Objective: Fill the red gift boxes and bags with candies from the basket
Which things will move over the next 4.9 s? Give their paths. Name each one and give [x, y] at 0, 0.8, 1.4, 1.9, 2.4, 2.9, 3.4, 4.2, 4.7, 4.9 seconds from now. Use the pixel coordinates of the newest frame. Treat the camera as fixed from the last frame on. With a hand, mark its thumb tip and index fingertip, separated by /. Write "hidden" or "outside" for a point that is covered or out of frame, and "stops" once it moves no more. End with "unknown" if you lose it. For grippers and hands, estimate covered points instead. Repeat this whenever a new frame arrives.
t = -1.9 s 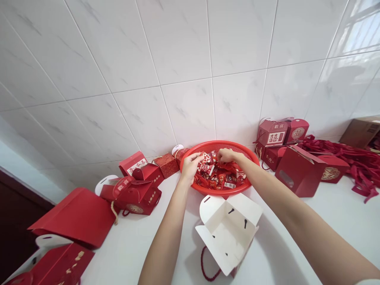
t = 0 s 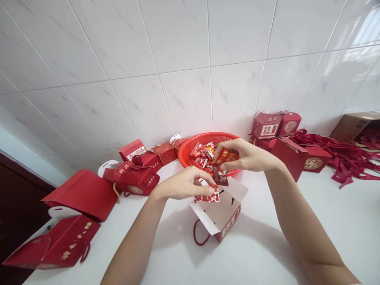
red gift box with white label and cord handles: [220, 214] [220, 214] [220, 214] [220, 214] [220, 214] [220, 214] [220, 215] [211, 224] stops
bunch of red and gold candy packets: [223, 165] [220, 180] [223, 213] [223, 213] [223, 213] [223, 213] [223, 213] hidden hidden hidden
small orange-red candy: hidden hidden hidden [216, 159] [207, 161] [214, 190] [210, 210] hidden hidden hidden
left hand: [216, 193]/[219, 192] [203, 192]/[205, 187] unknown
right hand: [220, 169]/[218, 165] [215, 186]/[209, 189] [232, 156]/[226, 157] [220, 164]/[219, 166] [210, 159]/[214, 157] [215, 179]/[217, 178] [233, 201]/[241, 184] [215, 243]/[211, 217] [213, 223]/[223, 205] [213, 226]/[218, 200]

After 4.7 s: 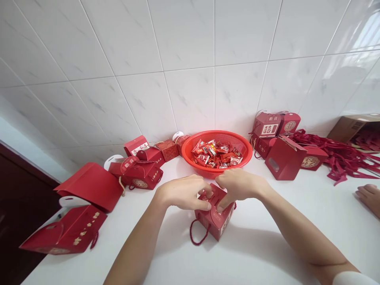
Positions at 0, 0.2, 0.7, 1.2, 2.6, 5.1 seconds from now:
red gift box with white label and cord handles: [215, 214] [215, 214] [224, 210] [235, 204] [246, 196] [283, 132]
left hand: [211, 209]/[205, 207] [215, 213]/[207, 207] [222, 207]/[221, 199] [233, 200]/[220, 189] [253, 179]/[247, 156] [139, 163]/[135, 164]
right hand: [216, 213]/[226, 197] [216, 215]/[221, 193] [231, 199]/[227, 186] [235, 182]/[236, 183] [238, 182]/[253, 182] [206, 161]/[205, 164]

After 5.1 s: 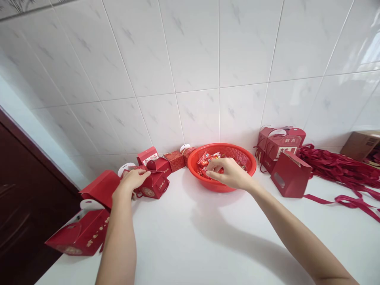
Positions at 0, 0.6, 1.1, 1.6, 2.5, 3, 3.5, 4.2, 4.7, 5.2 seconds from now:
red gift box with gold emblem and cord handles: [153, 185] [189, 211] [209, 216] [220, 221] [223, 231] [224, 228] [228, 214] stops
left hand: [149, 172]/[146, 173] [184, 193]/[182, 193] [190, 202]/[193, 199] [210, 221]/[212, 204] [214, 208]/[210, 208] [213, 208]/[206, 213] [219, 192]/[209, 202] [214, 185]/[220, 181] [220, 167]/[217, 166] [223, 161]/[222, 154]
right hand: [209, 173]/[209, 177] [188, 205]/[182, 192] [231, 213]/[227, 208] [233, 208]/[227, 211] [217, 206]/[229, 211] [239, 231]/[227, 202] [248, 207]/[242, 188] [235, 183]/[224, 177] [224, 167]/[226, 167] [223, 157]/[226, 159]

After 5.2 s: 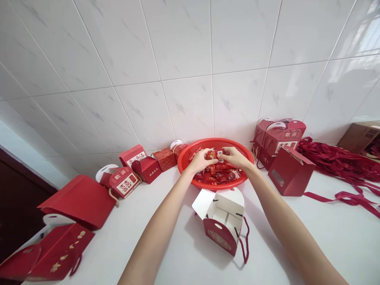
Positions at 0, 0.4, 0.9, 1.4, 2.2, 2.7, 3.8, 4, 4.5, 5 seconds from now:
bunch of red and white wrapped candies: [220, 155] [222, 153] [225, 151] [225, 151] [233, 146] [238, 142] [237, 143] [236, 143] [236, 143] [233, 145]
left hand: [217, 160]/[216, 151] [209, 158]/[215, 151] [207, 166]/[216, 157] [215, 184]/[222, 179] [228, 184]/[228, 180] [221, 165]/[230, 159] [203, 168]/[204, 167] [204, 170]/[211, 169] [206, 175]/[215, 174] [213, 169]/[208, 169]
right hand: [217, 155]/[220, 158] [219, 153]/[226, 156] [220, 152]/[227, 155] [219, 151]/[226, 154] [227, 142]/[228, 146] [235, 138]/[236, 141] [235, 139]/[234, 141] [234, 140]/[232, 142] [232, 140]/[232, 143] [228, 142]/[229, 146]

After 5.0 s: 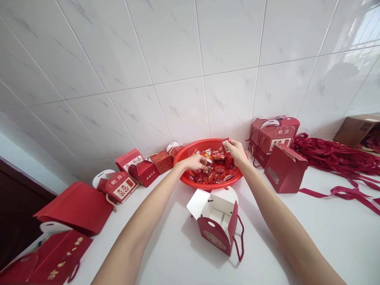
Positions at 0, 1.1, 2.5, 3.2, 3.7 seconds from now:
bunch of red and white wrapped candies: [226, 146] [220, 152] [218, 153] [217, 156] [219, 153]
left hand: [208, 170]/[204, 170] [206, 171]/[214, 171] [210, 178]/[208, 180] [209, 155]/[209, 158] [201, 150]/[203, 152]
right hand: [222, 143]/[223, 146] [217, 153]/[222, 153] [213, 154]/[216, 156] [213, 157]/[217, 159] [215, 153]/[220, 156]

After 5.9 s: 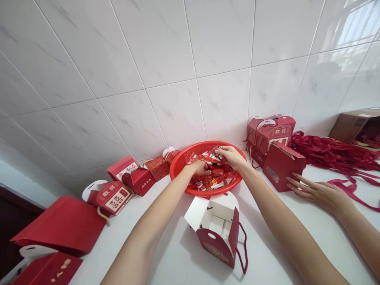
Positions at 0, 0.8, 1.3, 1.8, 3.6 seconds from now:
bunch of red and white wrapped candies: [217, 151] [218, 151] [218, 152] [217, 152] [216, 240]
left hand: [207, 175]/[205, 175] [200, 167]/[200, 171] [204, 172]/[202, 172] unknown
right hand: [214, 152]/[215, 152] [215, 153]/[215, 153] [215, 152]/[215, 153] [213, 153]/[215, 154] [205, 218]/[204, 211]

